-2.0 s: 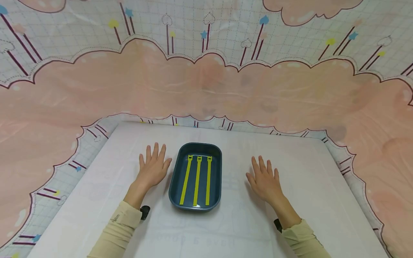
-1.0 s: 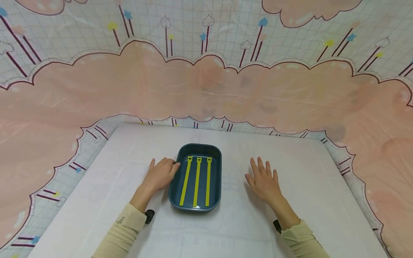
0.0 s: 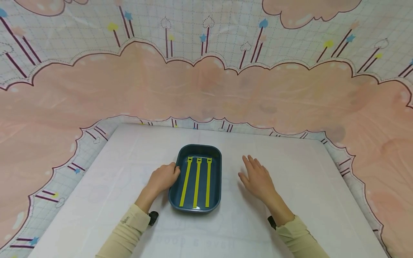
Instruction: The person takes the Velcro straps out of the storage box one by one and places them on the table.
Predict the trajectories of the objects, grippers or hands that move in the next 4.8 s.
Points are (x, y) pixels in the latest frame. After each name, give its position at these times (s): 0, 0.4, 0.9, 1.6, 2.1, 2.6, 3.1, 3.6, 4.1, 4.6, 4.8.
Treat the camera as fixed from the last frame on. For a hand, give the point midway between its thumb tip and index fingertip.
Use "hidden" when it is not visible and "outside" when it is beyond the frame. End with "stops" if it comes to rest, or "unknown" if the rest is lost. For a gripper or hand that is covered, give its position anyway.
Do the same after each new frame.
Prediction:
right hand: (237, 165) (227, 163) (211, 164) (193, 169) (184, 173) (181, 176) (181, 180) (181, 178) (180, 176) stops

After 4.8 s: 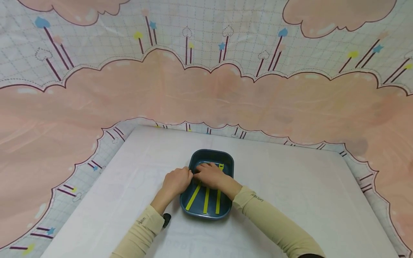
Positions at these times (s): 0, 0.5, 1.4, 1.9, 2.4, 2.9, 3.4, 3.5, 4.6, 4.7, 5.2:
yellow Velcro strap: (199, 186) (199, 185) (212, 175) (221, 170) (230, 167) (243, 171) (249, 176) (250, 176) (254, 193) (254, 194) (256, 196)
right hand: (190, 180) (189, 179) (206, 168) (217, 167) (225, 167) (237, 171) (243, 176) (245, 176) (252, 192) (252, 193) (254, 187)

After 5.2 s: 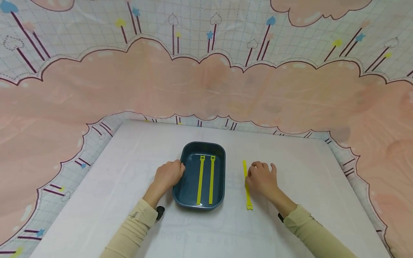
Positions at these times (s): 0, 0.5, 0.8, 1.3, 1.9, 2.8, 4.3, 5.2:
right hand: (245, 177) (237, 165) (234, 163) (228, 161) (212, 159) (200, 164) (195, 176) (191, 179)

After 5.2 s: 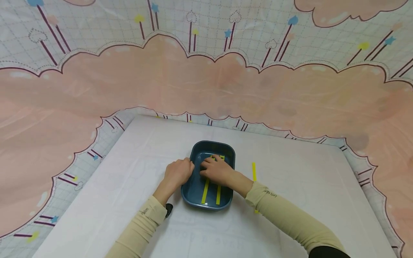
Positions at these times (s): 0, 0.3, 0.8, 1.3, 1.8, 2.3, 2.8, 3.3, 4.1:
yellow Velcro strap: (207, 181) (207, 182) (206, 182) (206, 181) (207, 182) (208, 178) (221, 168) (244, 160) (263, 165)
right hand: (200, 177) (199, 178) (198, 178) (198, 178) (199, 178) (200, 172) (215, 164) (235, 158) (256, 155)

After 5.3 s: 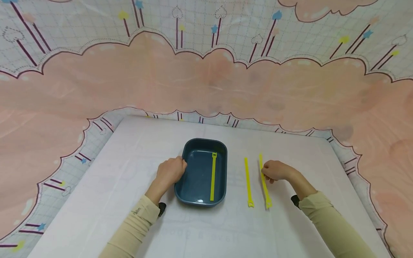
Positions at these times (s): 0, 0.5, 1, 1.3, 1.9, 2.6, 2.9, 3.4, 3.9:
right hand: (259, 175) (256, 177) (255, 177) (259, 174) (253, 159) (233, 154) (223, 156) (211, 164) (207, 168)

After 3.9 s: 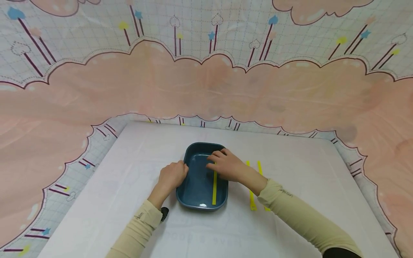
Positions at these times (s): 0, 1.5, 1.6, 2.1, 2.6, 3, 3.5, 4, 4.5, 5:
yellow Velcro strap: (215, 181) (210, 182) (210, 182) (212, 181) (216, 174) (221, 171) (232, 166) (249, 160) (271, 162) (277, 166)
right hand: (208, 171) (202, 175) (202, 175) (203, 176) (209, 168) (215, 166) (227, 162) (243, 159) (260, 157) (267, 160)

